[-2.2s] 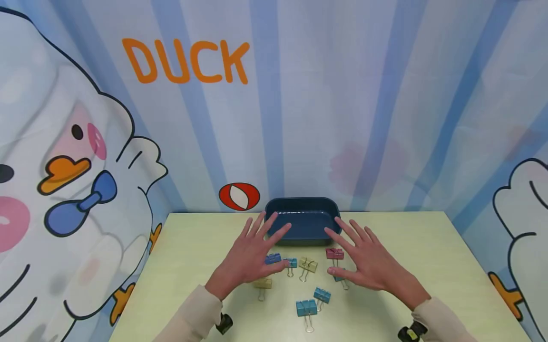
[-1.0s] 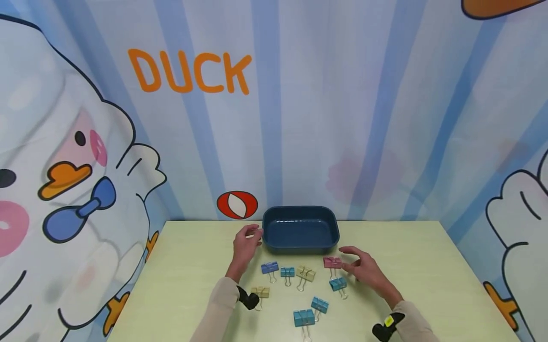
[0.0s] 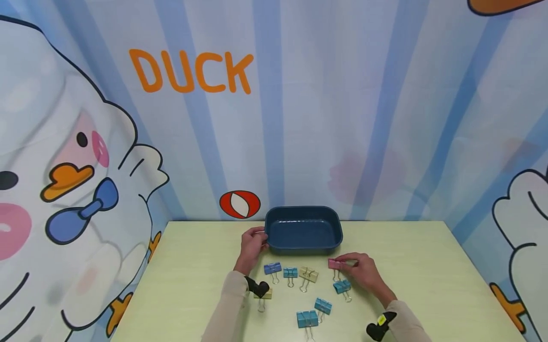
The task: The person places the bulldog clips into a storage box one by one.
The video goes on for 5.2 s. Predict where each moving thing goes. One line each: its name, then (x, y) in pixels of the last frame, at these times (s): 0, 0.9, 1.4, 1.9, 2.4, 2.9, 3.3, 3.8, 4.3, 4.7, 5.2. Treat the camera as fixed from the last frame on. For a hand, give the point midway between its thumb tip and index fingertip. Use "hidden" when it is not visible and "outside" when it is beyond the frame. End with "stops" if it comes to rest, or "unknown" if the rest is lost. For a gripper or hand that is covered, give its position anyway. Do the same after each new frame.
pink bulldog clip: (335, 264) (320, 226) (310, 213) (320, 237) stops
small teal bulldog clip: (342, 287) (342, 287) (342, 287) (342, 287) (342, 287) (342, 287) (343, 286) (342, 288) (337, 275) (332, 249) (318, 227)
right hand: (332, 255) (317, 221) (308, 208) (312, 208) (328, 235) (336, 274) (337, 275) (338, 277) (333, 266) (328, 244) (316, 223)

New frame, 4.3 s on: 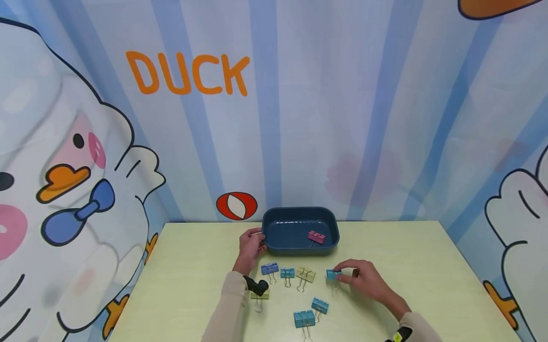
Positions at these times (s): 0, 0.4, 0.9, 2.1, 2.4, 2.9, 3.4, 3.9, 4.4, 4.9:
small teal bulldog clip: (333, 275) (328, 249) (314, 227) (298, 205) (298, 205) (315, 243) stops
right hand: (329, 266) (325, 244) (312, 223) (298, 202) (298, 201) (297, 208) (301, 233) (302, 263) (303, 267) (305, 266)

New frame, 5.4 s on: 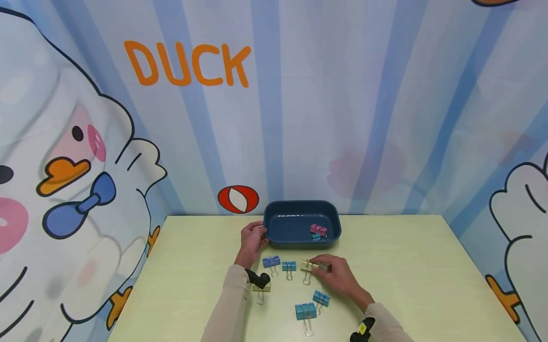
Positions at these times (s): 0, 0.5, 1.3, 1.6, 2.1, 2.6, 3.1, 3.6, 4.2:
yellow bulldog clip: (308, 266) (306, 256) (301, 225) (303, 211) (299, 198) (300, 197) (306, 235) stops
right hand: (307, 259) (306, 251) (302, 222) (302, 208) (299, 195) (299, 194) (301, 197) (301, 216) (304, 260)

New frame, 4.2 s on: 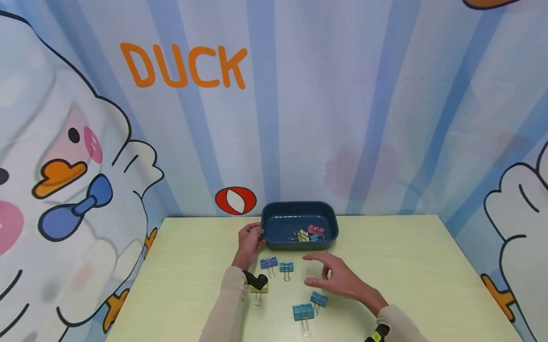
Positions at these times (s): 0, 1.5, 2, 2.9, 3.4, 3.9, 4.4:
small teal bulldog clip: (319, 299) (322, 293) (319, 292) (306, 243) (300, 215) (295, 203) (294, 204)
right hand: (301, 261) (316, 284) (314, 282) (304, 239) (297, 213) (294, 201) (292, 201)

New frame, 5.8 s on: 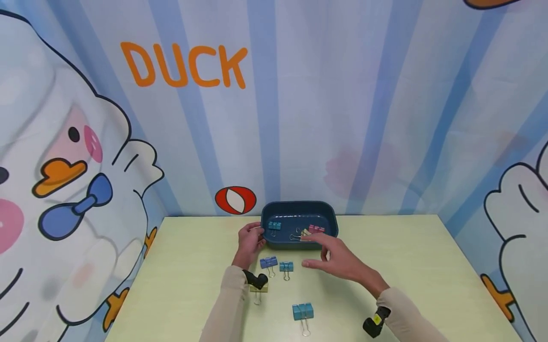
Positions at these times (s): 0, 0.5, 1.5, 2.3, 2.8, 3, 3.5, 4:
large teal bulldog clip: (303, 312) (303, 312) (304, 312) (305, 312) (306, 287) (304, 274) (301, 231) (291, 206)
right hand: (300, 245) (311, 288) (300, 299) (301, 299) (302, 278) (302, 265) (300, 227) (290, 204)

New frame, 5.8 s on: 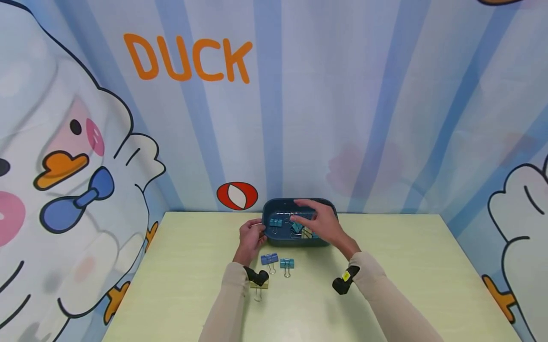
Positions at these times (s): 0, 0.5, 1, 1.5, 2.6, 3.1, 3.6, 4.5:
small teal bulldog clip: (287, 264) (287, 264) (287, 264) (288, 263) (287, 263) (283, 249) (282, 224) (282, 215)
right hand: (291, 207) (285, 242) (285, 257) (286, 256) (285, 255) (283, 243) (283, 221) (284, 206)

